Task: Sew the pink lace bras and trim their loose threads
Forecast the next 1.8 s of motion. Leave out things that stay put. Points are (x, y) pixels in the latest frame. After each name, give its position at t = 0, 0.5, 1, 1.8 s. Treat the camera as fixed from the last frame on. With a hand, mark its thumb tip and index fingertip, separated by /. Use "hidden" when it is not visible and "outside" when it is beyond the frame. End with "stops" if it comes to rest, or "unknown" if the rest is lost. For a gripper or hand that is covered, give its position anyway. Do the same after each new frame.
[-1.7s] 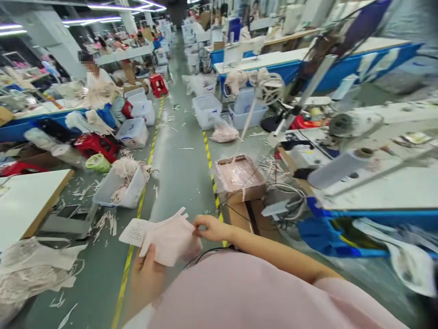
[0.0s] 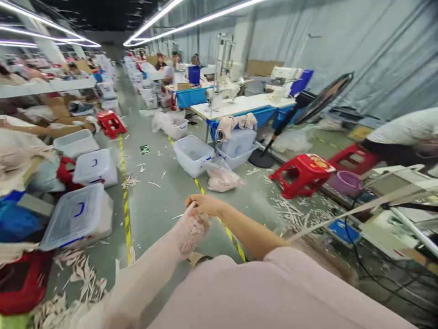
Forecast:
pink lace bra with white tag: (161, 258) (114, 184) (113, 162) (103, 145)
right hand: (190, 217)/(188, 209) (138, 160)/(138, 158) (135, 143)/(139, 144) (132, 142)/(131, 142)

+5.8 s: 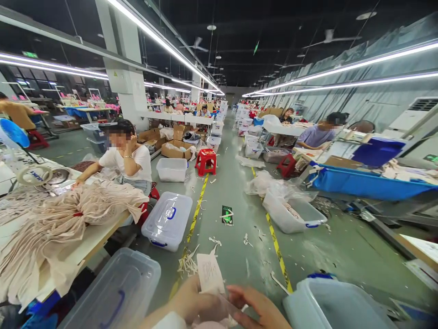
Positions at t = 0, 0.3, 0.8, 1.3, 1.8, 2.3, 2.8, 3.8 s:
pink lace bra with white tag: (216, 306) (214, 307) (215, 289) (210, 285) (223, 299) (242, 307) (260, 304) (243, 223)
left hand: (219, 306)/(227, 293) (219, 301)/(220, 289) (205, 288)/(204, 275) (207, 282)/(203, 273) (222, 288)/(216, 274) (245, 298)/(233, 279) (249, 291)/(229, 270) (233, 213)/(227, 212)
right hand: (234, 312)/(224, 291) (229, 315)/(231, 310) (228, 295)/(231, 295) (225, 288)/(216, 285) (233, 296)/(239, 301) (250, 299)/(250, 303) (280, 311)/(279, 309) (254, 228)/(256, 230)

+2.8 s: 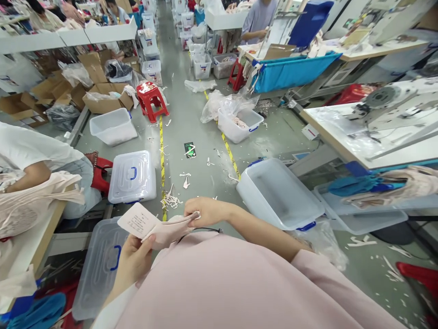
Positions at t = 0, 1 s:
pink lace bra with white tag: (172, 230) (163, 167)
left hand: (153, 232)/(149, 217) (146, 163)/(146, 163)
right hand: (191, 224)/(189, 224) (174, 166)/(178, 166)

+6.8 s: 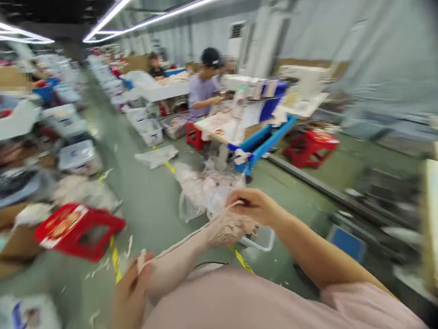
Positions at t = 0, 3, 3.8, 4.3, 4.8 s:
pink lace bra with white tag: (195, 245) (163, 99) (164, 89) (169, 88) (174, 90)
right hand: (228, 209)/(227, 208) (169, 99)/(170, 100) (165, 89)/(164, 89) (168, 85)/(169, 86) (175, 87)/(176, 88)

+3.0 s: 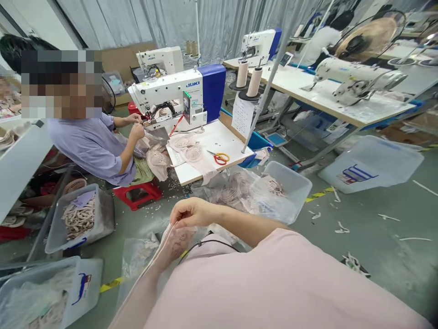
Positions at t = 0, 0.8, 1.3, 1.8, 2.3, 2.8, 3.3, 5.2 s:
pink lace bra with white tag: (163, 260) (84, 234) (86, 213) (107, 198) (132, 180) (134, 172) (131, 163) (186, 136)
right hand: (175, 230)/(174, 227) (86, 232)/(83, 233) (78, 211)/(84, 209) (102, 189)/(107, 188) (127, 172)/(128, 171) (132, 162)/(133, 161) (127, 156)/(131, 157) (211, 126)/(215, 127)

